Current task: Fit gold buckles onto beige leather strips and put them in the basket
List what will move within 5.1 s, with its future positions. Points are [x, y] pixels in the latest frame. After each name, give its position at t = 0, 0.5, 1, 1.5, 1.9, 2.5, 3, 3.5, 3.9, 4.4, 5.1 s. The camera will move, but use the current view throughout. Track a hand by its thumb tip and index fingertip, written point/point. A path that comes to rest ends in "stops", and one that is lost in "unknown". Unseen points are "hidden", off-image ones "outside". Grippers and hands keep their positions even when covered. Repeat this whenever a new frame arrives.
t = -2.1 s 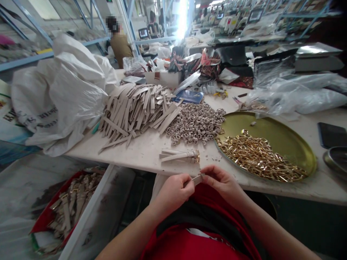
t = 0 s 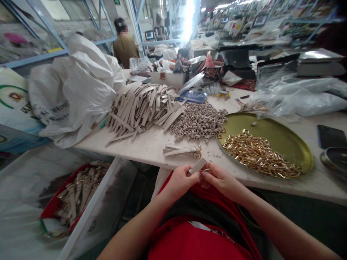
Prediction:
beige leather strip: [196, 168] [192, 156] [197, 163] [199, 166] [203, 173] [204, 175] [199, 161] [189, 150] [193, 161] [202, 171] [197, 166]
gold buckle: [205, 170] [201, 161] [203, 157] [198, 166] [198, 175] [198, 174] [191, 162] hidden hidden hidden hidden
beige keeper loop: hidden hidden hidden hidden hidden hidden hidden [203, 144] [201, 166] [200, 164] [199, 162]
left hand: [200, 174]/[199, 176] [192, 159]/[193, 167] [194, 166]/[194, 175] [199, 171]/[201, 175] [203, 179]/[201, 182] [201, 178]/[200, 184] [200, 165]/[198, 162] [195, 152]/[193, 151] [200, 166]/[196, 162] [199, 175]/[200, 172] [195, 169]/[195, 177]
right hand: [200, 174]/[199, 173] [202, 161]/[199, 157] [204, 155]/[203, 154] [201, 165]/[199, 166] [204, 173]/[204, 176] [204, 177]/[206, 177] [205, 157]/[204, 161] [203, 145]/[205, 149] [201, 170]/[202, 173] [202, 170]/[203, 178] [202, 164]/[202, 163]

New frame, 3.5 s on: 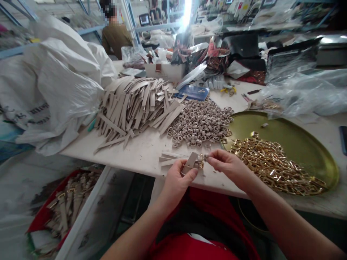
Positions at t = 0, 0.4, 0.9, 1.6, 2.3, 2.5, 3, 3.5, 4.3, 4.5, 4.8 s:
beige leather strip: [189, 165] [194, 183] [205, 198] [199, 185] [196, 187] [200, 191] [212, 206] [203, 214] [203, 202] [204, 203] [206, 207]
gold buckle: hidden hidden hidden hidden hidden hidden [205, 206] [208, 212] [218, 199] [217, 202] [221, 204]
beige keeper loop: [207, 157] [205, 192] [203, 187] [202, 181] [204, 184] [206, 187] hidden hidden hidden hidden hidden
left hand: [197, 169]/[194, 166] [203, 192]/[198, 183] [202, 201]/[203, 196] [197, 189]/[196, 198] [202, 190]/[199, 181] [199, 196]/[194, 194] [205, 209]/[202, 212] [209, 214]/[202, 213] [207, 205]/[203, 198] [208, 208]/[206, 200] [211, 211]/[208, 205]
right hand: [206, 160]/[209, 163] [205, 200]/[206, 201] [207, 202]/[208, 207] [206, 185]/[205, 181] [206, 181]/[204, 183] [210, 183]/[207, 186] [226, 204]/[208, 207] [210, 219]/[210, 219] [207, 200]/[207, 204] [209, 205]/[208, 209] [209, 203]/[209, 207]

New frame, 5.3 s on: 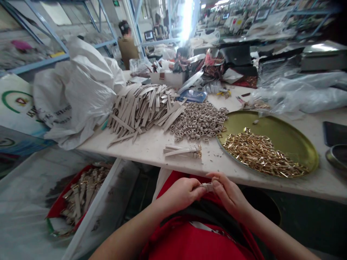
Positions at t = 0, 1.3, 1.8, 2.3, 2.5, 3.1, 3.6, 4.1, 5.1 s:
bunch of buckled beige straps: [183, 151] [71, 179] hidden hidden hidden hidden hidden hidden hidden
beige leather strip: hidden hidden hidden [110, 117] [147, 128] [175, 165] [185, 154] [194, 164] [197, 155]
beige keeper loop: hidden hidden hidden hidden hidden hidden [197, 145] [198, 160] hidden
left hand: [206, 191]/[204, 200] [76, 187]/[74, 181] [101, 151]/[103, 150] [115, 119]/[114, 115] [147, 133]/[150, 125] [181, 160]/[183, 157] [184, 156]/[186, 160] [194, 166]/[192, 176] [195, 157]/[197, 164]

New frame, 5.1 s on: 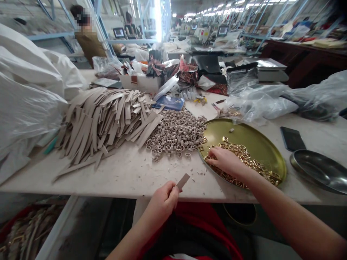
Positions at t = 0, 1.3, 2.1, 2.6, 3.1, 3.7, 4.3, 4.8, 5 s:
beige leather strip: [181, 184] [178, 203] [186, 197] [188, 207] [195, 222] [175, 180] [181, 191] [189, 212] [187, 208]
gold buckle: [207, 158] [195, 200] [181, 199] [183, 208] [187, 221] hidden hidden hidden hidden
beige keeper loop: hidden hidden hidden hidden hidden [186, 156] [188, 186] [192, 207] [189, 204]
left hand: [178, 188]/[181, 196] [181, 209]/[182, 218] [184, 209]/[185, 208] [188, 211]/[186, 218] [192, 228]/[188, 234] [176, 180]/[178, 182] [181, 196]/[182, 202] [191, 214]/[192, 218] [189, 211]/[190, 217]
right hand: [209, 159]/[211, 158] [197, 202]/[196, 195] [184, 202]/[184, 196] [191, 201]/[192, 207] [193, 225]/[195, 225] [188, 158]/[187, 160] [189, 187]/[191, 189] [197, 208]/[192, 201] [194, 209]/[193, 206]

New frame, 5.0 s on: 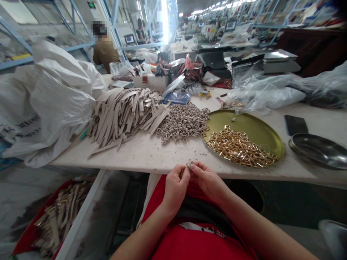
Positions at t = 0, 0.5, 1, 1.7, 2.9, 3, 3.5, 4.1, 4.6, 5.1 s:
beige leather strip: [188, 168] [189, 157] [182, 160] [186, 185] [192, 181] [191, 179] [191, 185] [175, 153] [169, 152] [171, 155]
beige leather strip: hidden hidden hidden hidden hidden hidden hidden hidden [159, 117] [155, 131]
gold buckle: hidden [188, 165] [193, 166] [204, 179] [204, 179] [206, 178] [206, 181] hidden hidden hidden
left hand: [189, 169]/[191, 175] [188, 166]/[185, 162] [191, 168]/[188, 169] [194, 188]/[197, 185] [194, 182]/[191, 196] [194, 180]/[191, 194] [194, 184]/[190, 196] [184, 159]/[180, 164] [157, 124]/[156, 126] [144, 135]/[141, 133]
right hand: [193, 166]/[192, 167] [198, 157]/[192, 166] [192, 166]/[192, 171] [192, 182]/[195, 184] [194, 181]/[195, 184] [195, 176]/[196, 180] [195, 179]/[191, 181] [181, 152]/[181, 158] [184, 149]/[183, 147] [186, 141]/[185, 142]

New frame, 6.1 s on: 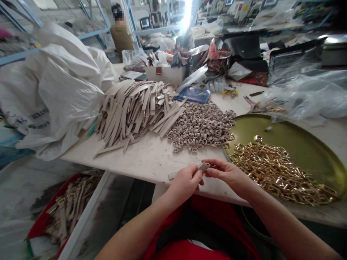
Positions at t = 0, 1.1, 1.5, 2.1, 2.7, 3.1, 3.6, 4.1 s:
beige leather strip: [201, 170] [210, 192] [210, 179] [207, 171] [214, 209] [213, 205] [211, 197] [210, 193]
gold buckle: hidden hidden hidden [219, 183] [220, 202] [219, 203] [205, 199] [204, 189]
left hand: [203, 171]/[204, 179] [209, 197]/[209, 202] [210, 181]/[208, 187] [212, 180]/[211, 183] [216, 217]/[216, 223] [217, 217]/[219, 221] [212, 204]/[207, 207] [207, 193]/[204, 198]
right hand: [206, 170]/[202, 163] [236, 168]/[232, 166] [236, 157]/[236, 157] [214, 194]/[205, 175] [224, 203]/[216, 196] [217, 208]/[207, 197] [214, 199]/[213, 201] [211, 194]/[212, 196]

